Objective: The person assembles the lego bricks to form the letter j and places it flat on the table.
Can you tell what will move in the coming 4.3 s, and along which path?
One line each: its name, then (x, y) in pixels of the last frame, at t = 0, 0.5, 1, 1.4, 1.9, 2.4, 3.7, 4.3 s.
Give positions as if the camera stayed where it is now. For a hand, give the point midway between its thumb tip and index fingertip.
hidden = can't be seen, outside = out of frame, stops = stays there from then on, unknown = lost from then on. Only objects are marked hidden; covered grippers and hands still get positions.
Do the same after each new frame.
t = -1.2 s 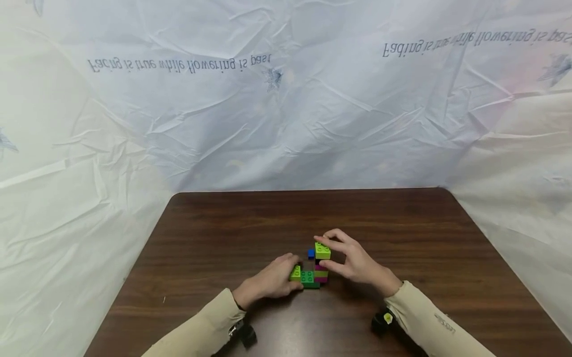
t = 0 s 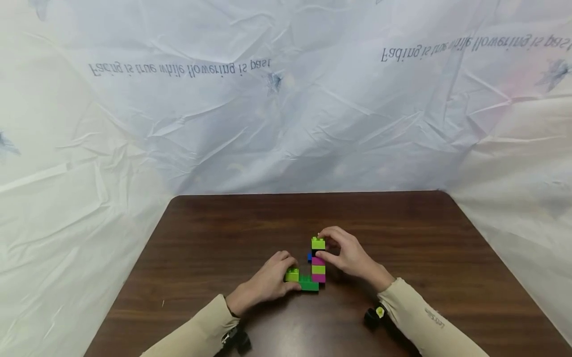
J-shaped multicolored lego assembly: (318, 269) (318, 279) (317, 285) (317, 288) stops
left hand: (302, 281) (301, 295) (300, 304) (301, 309) (302, 310) stops
right hand: (319, 248) (318, 257) (316, 264) (315, 266) (315, 268) (316, 269) (317, 262) (317, 255)

